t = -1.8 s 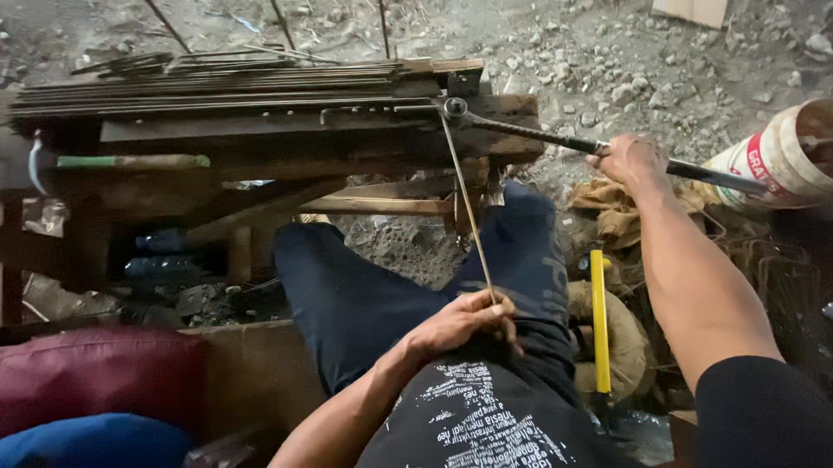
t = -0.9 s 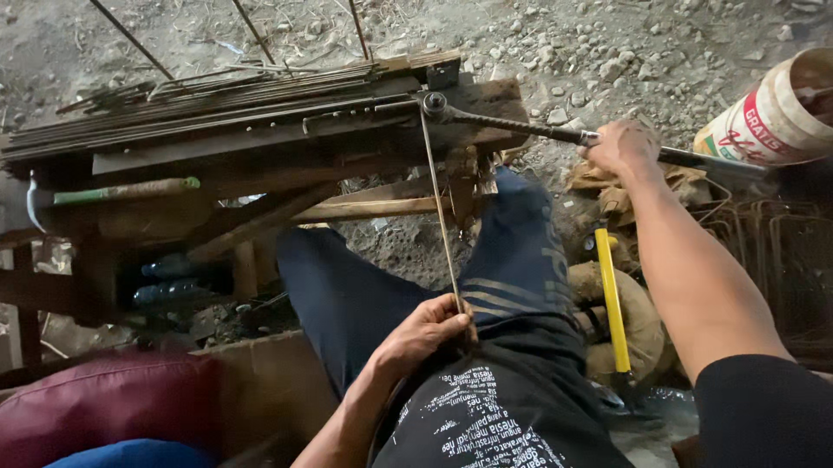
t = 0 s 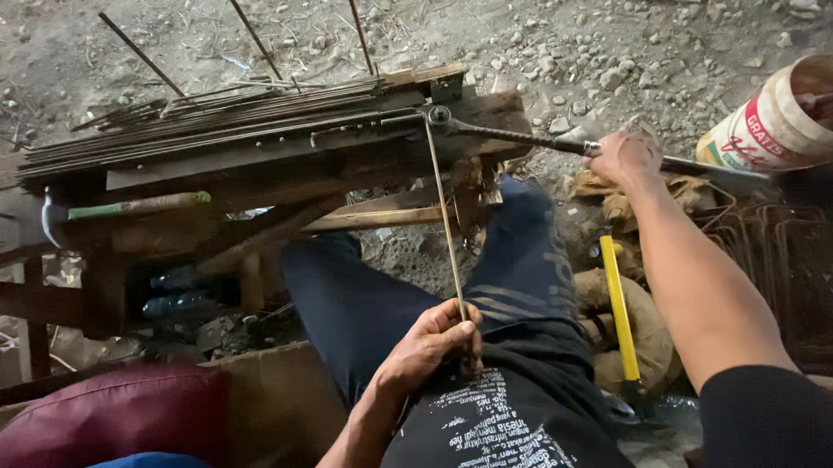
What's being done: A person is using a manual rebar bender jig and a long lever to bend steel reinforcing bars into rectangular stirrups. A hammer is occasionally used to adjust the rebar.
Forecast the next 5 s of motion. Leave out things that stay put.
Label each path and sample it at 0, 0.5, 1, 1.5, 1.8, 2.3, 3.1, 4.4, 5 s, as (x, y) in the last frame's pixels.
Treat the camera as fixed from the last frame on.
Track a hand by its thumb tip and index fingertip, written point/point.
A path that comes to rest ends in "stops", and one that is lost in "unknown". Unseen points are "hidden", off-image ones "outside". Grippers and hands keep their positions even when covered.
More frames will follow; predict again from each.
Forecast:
long steel bending lever: (594, 149) (593, 170) (595, 158) (595, 139) (593, 135) outside stops
bent rebar stirrup: (437, 179) (432, 174) (438, 175) (426, 130) (404, 37) (335, 77) (359, 108) (417, 78) (432, 107)
left hand: (474, 324)/(477, 322) (449, 325)/(450, 325) (493, 319)/(485, 323) (479, 253)/(484, 244) (428, 141)/(446, 135) (465, 238)/(464, 230) (454, 242)/(449, 249) (344, 169)/(358, 185) (381, 192)/(392, 191)
right hand: (598, 168)/(617, 170) (574, 179)/(603, 191) (613, 163)/(621, 179) (604, 148)/(611, 154) (597, 143)/(599, 127) (460, 128)/(446, 129) (403, 173)/(390, 174) (558, 95)/(546, 94) (517, 94)/(520, 104)

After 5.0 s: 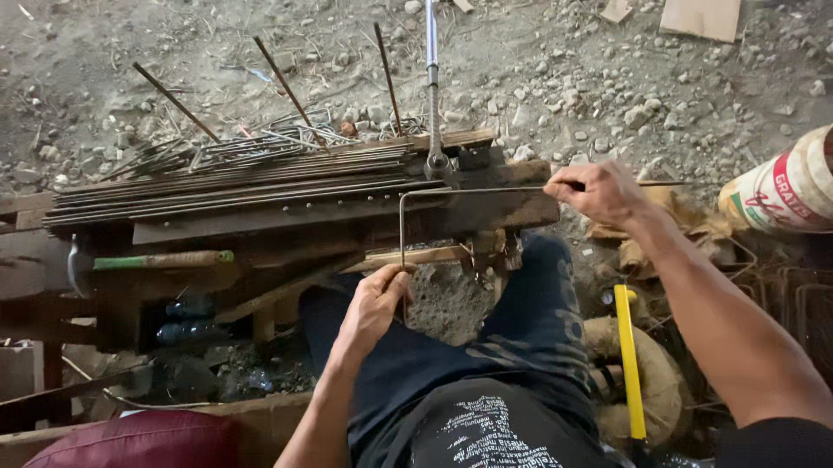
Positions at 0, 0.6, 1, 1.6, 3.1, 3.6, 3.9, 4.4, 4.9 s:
long steel bending lever: (432, 70) (432, 70) (432, 70) (432, 70) (432, 70) (440, 67) (498, 77) (563, 110) (566, 110)
bent rebar stirrup: (462, 191) (451, 180) (447, 176) (451, 183) (450, 187) stops
left hand: (406, 276)/(417, 273) (404, 272)/(406, 232) (398, 262)/(403, 239) (369, 270)/(399, 295) (401, 251)/(393, 220) (401, 255)/(388, 221) (400, 257)/(388, 224) (398, 259)/(385, 224) (405, 280)/(388, 250)
right hand: (549, 183)/(551, 190) (520, 185)/(524, 182) (531, 167)/(532, 172) (548, 178)/(564, 190) (446, 139)/(431, 131) (435, 122)/(443, 131) (500, 104)/(494, 106) (585, 117)/(564, 107) (571, 114)/(573, 107)

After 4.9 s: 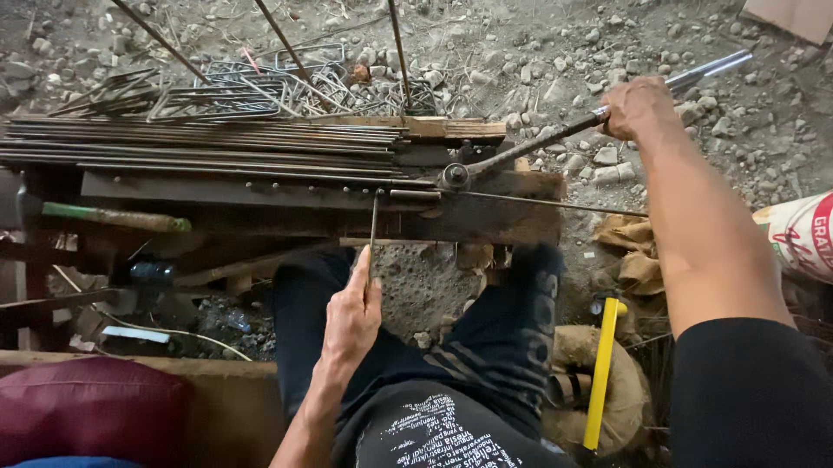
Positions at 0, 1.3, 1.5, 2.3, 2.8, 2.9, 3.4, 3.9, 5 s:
long steel bending lever: (604, 113) (632, 250) (630, 250) (623, 288) (622, 291) (619, 296) (634, 249) (637, 238) (437, 59)
bent rebar stirrup: (449, 192) (444, 206) (443, 210) (440, 224) (435, 235) (433, 232) (441, 216) (441, 215) (398, 234)
left hand: (376, 285)/(365, 248) (378, 298)/(378, 280) (378, 300)/(375, 276) (364, 313)/(374, 300) (425, 371)/(434, 365) (417, 369)/(425, 362) (446, 368)/(445, 363) (448, 361)/(438, 362) (309, 217)/(319, 201)
right hand: (609, 115)/(613, 106) (635, 260)/(633, 263) (633, 262)/(629, 262) (608, 298)/(627, 307) (603, 304)/(623, 315) (603, 312)/(622, 322) (643, 262)/(641, 274) (645, 252)/(644, 255) (451, 193)/(461, 206)

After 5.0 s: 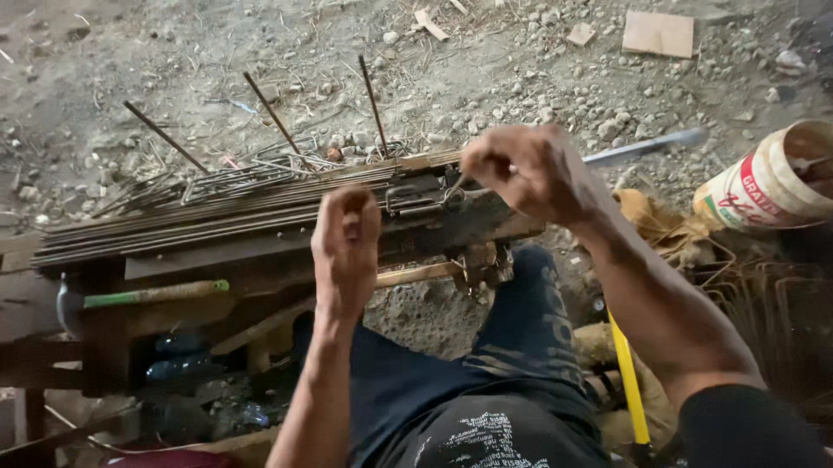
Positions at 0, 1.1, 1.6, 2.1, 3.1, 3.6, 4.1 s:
bent rebar stirrup: (436, 204) (430, 194) (427, 183) (428, 172) (449, 231) (458, 246) (406, 242)
left hand: (369, 206)/(373, 196) (372, 151)/(382, 149) (415, 183)/(416, 176) (433, 220)/(433, 205) (361, 251)/(384, 251) (393, 269)/(399, 240) (334, 260)/(326, 238)
right hand: (468, 161)/(475, 174) (427, 94)/(447, 114) (451, 77)/(448, 96) (468, 92)/(465, 108) (610, 169)/(588, 177) (591, 191)/(572, 195) (509, 189)/(495, 194)

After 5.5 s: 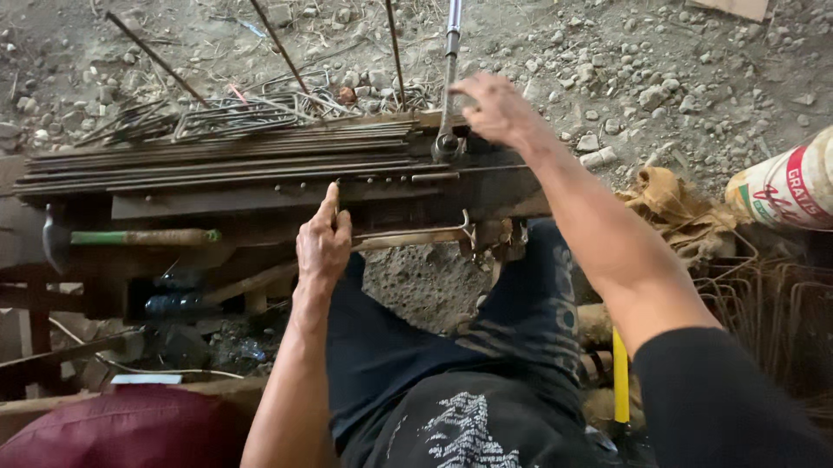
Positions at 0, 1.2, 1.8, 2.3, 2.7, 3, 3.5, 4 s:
long steel bending lever: (453, 42) (587, 89) (591, 99) (630, 180) (646, 239) (651, 261) (645, 261) (645, 250)
left hand: (345, 214)/(333, 185) (349, 219)/(332, 189) (459, 236)/(456, 239) (462, 236)/(455, 239) (461, 237)/(457, 240) (465, 238)/(460, 241) (461, 236)/(459, 233) (474, 228)/(463, 234)
right hand: (473, 107)/(449, 96) (604, 94)/(588, 84) (624, 99)/(593, 91) (643, 190)/(646, 192) (634, 241)/(643, 248) (633, 262)/(646, 266) (640, 266)/(639, 267) (642, 254)/(640, 257)

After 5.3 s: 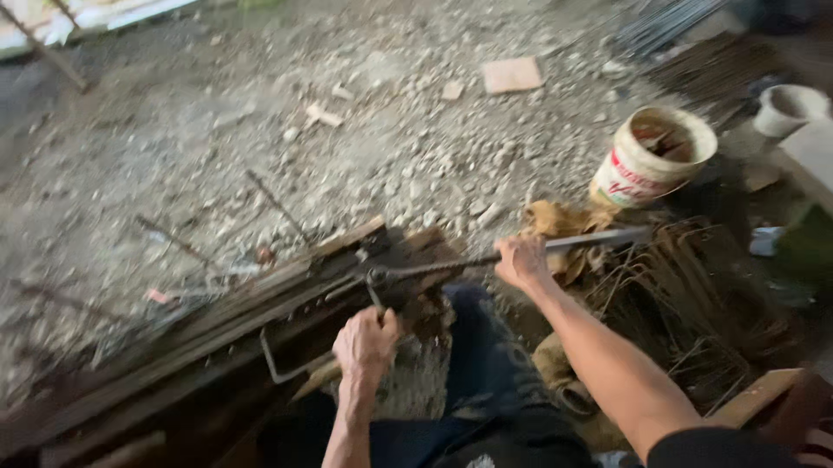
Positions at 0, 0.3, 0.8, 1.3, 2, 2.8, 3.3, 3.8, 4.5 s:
long steel bending lever: (508, 255) (492, 229) (484, 217) (483, 219) (486, 221) (489, 221) (465, 211) stops
bent rebar stirrup: (323, 328) (322, 324) (326, 322) (326, 324) (324, 321) (231, 220) (384, 320) (377, 351) (375, 358)
left hand: (388, 312)/(378, 329) (388, 327)/(384, 325) (392, 329)/(382, 315) (393, 335)/(382, 317) (315, 358)/(311, 350) (198, 263)/(214, 267) (415, 388)/(419, 361) (446, 413)/(424, 385) (436, 411)/(410, 369)
right hand: (504, 260)/(504, 258) (490, 237)/(488, 232) (483, 227)/(480, 227) (482, 226)/(478, 226) (483, 228)/(483, 228) (486, 231)/(483, 229) (376, 302)/(356, 254) (365, 308)/(350, 286) (391, 296)/(391, 296)

